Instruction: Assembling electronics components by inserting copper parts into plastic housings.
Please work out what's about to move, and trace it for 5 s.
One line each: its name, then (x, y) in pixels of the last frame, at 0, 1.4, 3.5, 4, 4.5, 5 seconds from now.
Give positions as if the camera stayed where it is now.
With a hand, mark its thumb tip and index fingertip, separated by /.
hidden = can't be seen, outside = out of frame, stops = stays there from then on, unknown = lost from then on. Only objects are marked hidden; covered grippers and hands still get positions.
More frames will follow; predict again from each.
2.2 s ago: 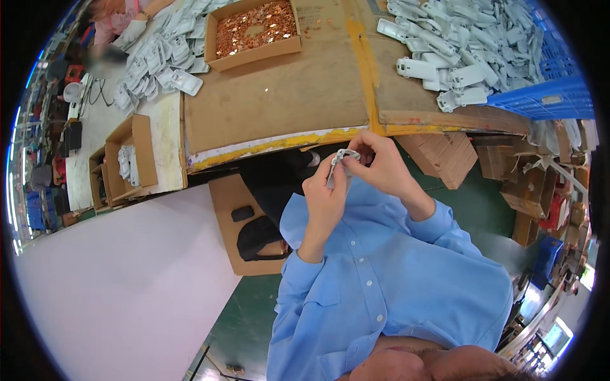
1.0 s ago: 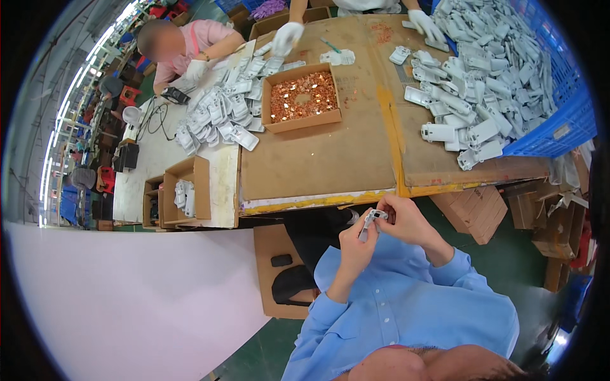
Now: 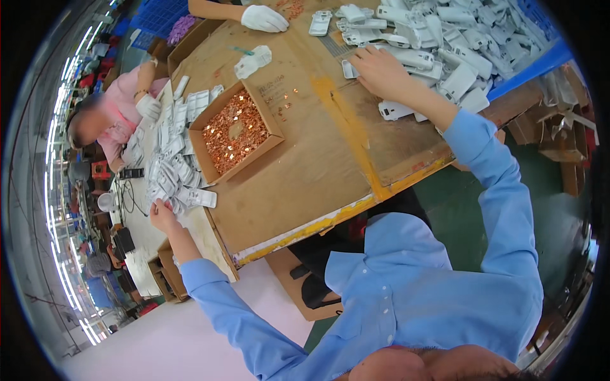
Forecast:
white plastic housing: (355, 69) (275, 233) (308, 246) (317, 272) (336, 284) (410, 266)
left hand: (160, 198)/(158, 199) (291, 232)/(283, 223) (333, 234)/(310, 220) (338, 257)/(315, 245) (351, 263)/(332, 244) (405, 243)/(404, 232)
right hand: (365, 77)/(354, 62) (254, 164)/(246, 158) (292, 138)/(294, 141) (345, 193)/(344, 190) (357, 264)/(356, 259) (412, 249)/(414, 244)

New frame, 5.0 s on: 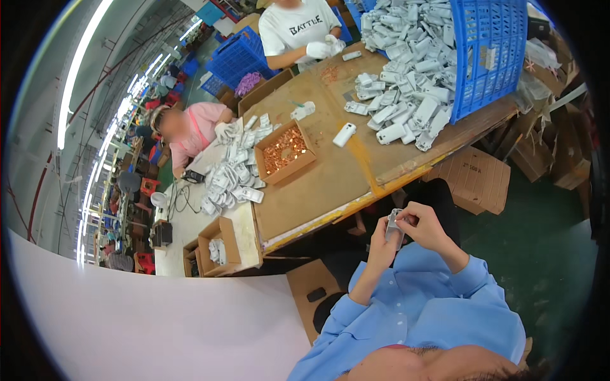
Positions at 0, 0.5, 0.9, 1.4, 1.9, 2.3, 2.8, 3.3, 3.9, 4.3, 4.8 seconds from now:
white plastic housing: (394, 226) (395, 218) (398, 218) (395, 219) (385, 223) (385, 223) (386, 225) (387, 224) (366, 222) (251, 206) (220, 184)
left hand: (398, 228)/(397, 220) (395, 227)/(395, 212) (399, 227)/(398, 211) (396, 230)/(394, 213) (384, 222)/(388, 214) (385, 221)/(391, 218) (388, 222)/(392, 220) (388, 223)/(391, 219) (362, 227)/(364, 225) (249, 207)/(250, 210) (223, 185)/(216, 187)
right hand: (400, 223)/(401, 219) (401, 215)/(401, 213) (403, 212)/(403, 210) (399, 208)/(403, 200) (389, 214)/(392, 208) (391, 216)/(395, 212) (391, 219)/(398, 214) (393, 219)/(397, 214) (371, 212)/(374, 204) (343, 152)/(343, 131) (341, 146)/(339, 132)

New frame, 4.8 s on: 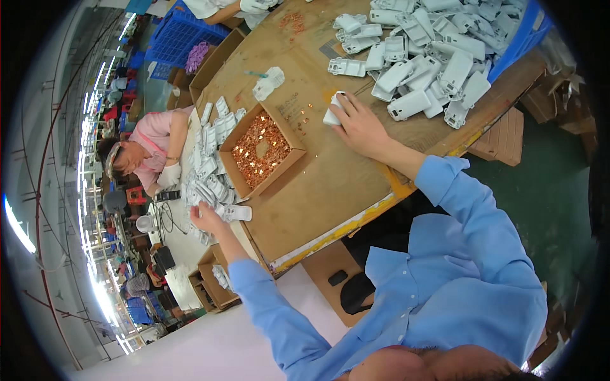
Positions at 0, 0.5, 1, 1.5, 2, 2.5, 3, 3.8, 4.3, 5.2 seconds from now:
white plastic housing: (335, 109) (342, 115) (292, 226) (299, 224) (302, 222) (301, 223) (312, 221) (385, 210) (391, 219) (391, 226)
left hand: (201, 200)/(195, 203) (347, 209)/(347, 196) (286, 226)/(287, 220) (293, 217)/(296, 214) (296, 217)/(298, 215) (294, 216)/(295, 214) (305, 212)/(308, 208) (387, 213)/(384, 185) (390, 214)/(392, 197) (387, 217)/(393, 209)
right hand: (340, 124)/(335, 105) (352, 105)/(349, 99) (297, 182)/(296, 175) (273, 138)/(274, 132) (274, 142)/(274, 134) (267, 138)/(267, 132) (320, 190)/(321, 186) (390, 201)/(389, 197) (394, 207)/(397, 192) (394, 214)/(399, 205)

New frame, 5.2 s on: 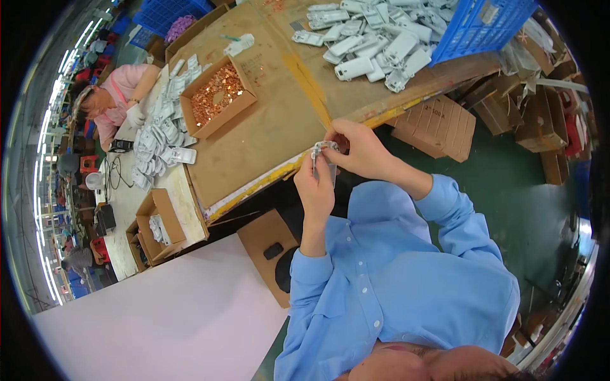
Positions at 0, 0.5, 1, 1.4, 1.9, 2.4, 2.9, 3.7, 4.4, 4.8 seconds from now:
white plastic housing: (324, 159) (329, 164) (328, 166) (324, 167) (304, 171) hidden hidden hidden hidden hidden
left hand: (321, 153)/(329, 150) (326, 159)/(333, 157) (328, 162)/(333, 157) (328, 164)/(332, 159) (300, 171)/(303, 168) (291, 169)/(282, 163) (304, 192)/(301, 187) (324, 231)/(321, 231) (316, 224)/(316, 223) (312, 152)/(313, 149)
right hand: (328, 150)/(333, 142) (332, 155)/(340, 148) (334, 161)/(337, 151) (333, 161)/(337, 152) (303, 158)/(303, 147) (277, 145)/(277, 143) (278, 138)/(278, 136) (285, 162)/(270, 144) (260, 190)/(236, 182) (252, 189)/(239, 177)

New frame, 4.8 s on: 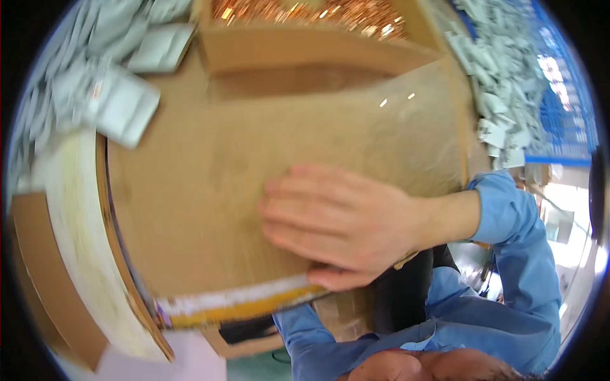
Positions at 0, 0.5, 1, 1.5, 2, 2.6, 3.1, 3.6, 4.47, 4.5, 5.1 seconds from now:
white plastic housing: (460, 50) (460, 50) (460, 50) (460, 50) (460, 50) (460, 50) (460, 50) (460, 50) (434, 155) (425, 174) (301, 190)
left hand: (301, 161)/(299, 156) (411, 79)/(411, 75) (454, 101)/(455, 98) (406, 132)/(407, 129) (262, 256)/(258, 252) (111, 236)/(73, 217) (146, 31)/outside (312, 154)/(279, 126) (355, 169)/(328, 145) (354, 170)/(328, 146) (276, 162)/(284, 148)
right hand: (314, 271)/(276, 228) (320, 270)/(278, 218) (329, 235)/(299, 177) (318, 266)/(274, 212) (307, 261)/(255, 225) (317, 236)/(293, 216) (424, 200)/(431, 173) (434, 179)/(445, 151) (425, 149)/(434, 106) (413, 172)/(424, 128) (295, 7)/(296, 7)

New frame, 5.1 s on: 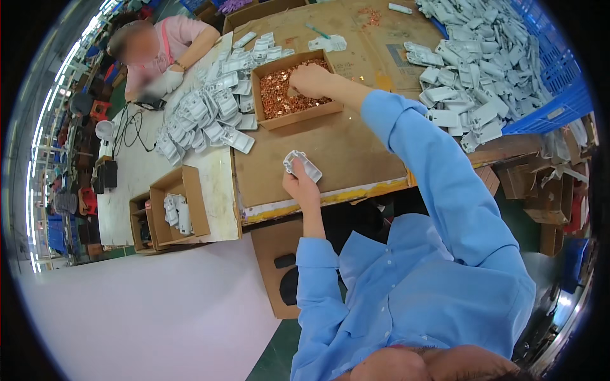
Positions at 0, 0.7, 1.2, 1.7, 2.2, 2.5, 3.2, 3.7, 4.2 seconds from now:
white plastic housing: (302, 167) (307, 165) (307, 171) (425, 193) (440, 189) (453, 181) (459, 200) (450, 197) (457, 207)
left hand: (295, 159)/(302, 154) (300, 156)/(307, 154) (299, 161)/(294, 155) (403, 183)/(416, 170) (430, 182)/(431, 162) (447, 180)/(446, 156) (438, 178)/(450, 175) (436, 181)/(440, 173) (438, 185)/(439, 178)
right hand: (300, 91)/(302, 89) (299, 91)/(296, 88) (344, 151)/(344, 147) (428, 188)/(431, 186) (435, 183)/(440, 180) (446, 176)/(452, 173) (465, 189)/(467, 187) (457, 192)/(459, 189) (469, 206)/(477, 198)

